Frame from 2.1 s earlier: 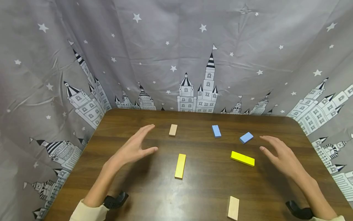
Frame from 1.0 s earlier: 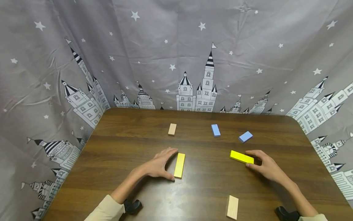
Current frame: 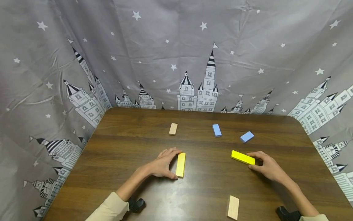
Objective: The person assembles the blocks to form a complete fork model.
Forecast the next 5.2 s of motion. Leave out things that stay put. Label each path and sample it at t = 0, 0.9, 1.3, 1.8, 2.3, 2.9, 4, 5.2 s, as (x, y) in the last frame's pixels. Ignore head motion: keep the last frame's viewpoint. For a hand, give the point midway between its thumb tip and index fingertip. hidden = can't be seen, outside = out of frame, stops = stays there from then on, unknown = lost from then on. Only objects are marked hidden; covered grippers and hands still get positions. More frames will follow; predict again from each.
long yellow block: (181, 165) (197, 166) (201, 164) (202, 165) stops
long yellow block: (243, 158) (243, 157) (243, 157) (242, 157) (236, 154) (225, 150) (204, 145) (201, 149)
left hand: (174, 164) (190, 164) (193, 164) stops
right hand: (240, 159) (240, 159) (240, 159) (239, 158) (234, 155) (223, 151) (202, 145) (199, 150)

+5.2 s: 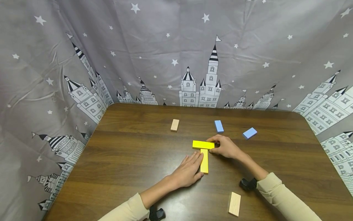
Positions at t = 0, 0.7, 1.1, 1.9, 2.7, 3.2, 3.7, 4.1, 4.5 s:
natural wood block: (234, 204) (234, 204) (234, 204) (234, 204) (234, 204) (238, 206) (237, 203) (232, 198) (223, 194)
right hand: (202, 146) (203, 150) (203, 149) (219, 159) (232, 199) (232, 206) (229, 203) (224, 198) (215, 195)

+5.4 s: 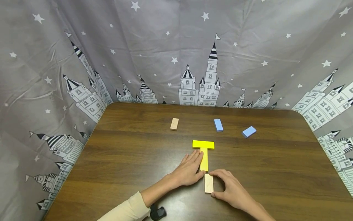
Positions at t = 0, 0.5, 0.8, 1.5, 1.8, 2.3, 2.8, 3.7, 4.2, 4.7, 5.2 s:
small blue block: (249, 131) (249, 131) (249, 131) (249, 131) (249, 131) (249, 131) (249, 131) (249, 131) (248, 131) (232, 133) (217, 133)
right hand: (202, 183) (201, 181) (200, 181) (199, 180) (199, 180) (199, 180) (205, 170) (242, 129) (242, 132) (227, 133) (212, 133)

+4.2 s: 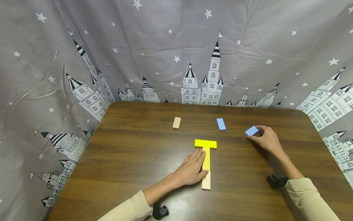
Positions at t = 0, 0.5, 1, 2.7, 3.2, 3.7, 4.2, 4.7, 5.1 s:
small blue block: (252, 131) (234, 132) (220, 133) (216, 134) (215, 133) stops
right hand: (245, 131) (230, 133) (215, 132) (210, 134) (210, 133) unknown

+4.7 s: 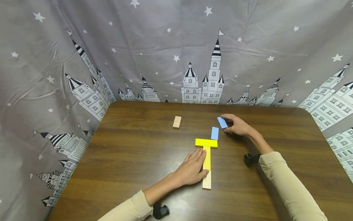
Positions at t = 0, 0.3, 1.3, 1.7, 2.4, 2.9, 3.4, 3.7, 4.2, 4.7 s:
small blue block: (222, 123) (222, 124) (214, 122) (208, 126) (205, 127) stops
right hand: (216, 123) (216, 124) (208, 122) (202, 126) (199, 127) (199, 128) (199, 129) (199, 129) (199, 127) (202, 129)

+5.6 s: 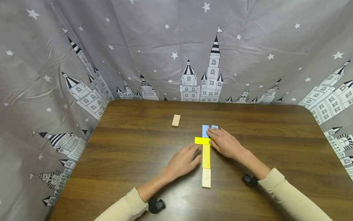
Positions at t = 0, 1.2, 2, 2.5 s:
natural wood block: (176, 120) (176, 121) (191, 127) hidden
left hand: (193, 149) (170, 121) (184, 128) unknown

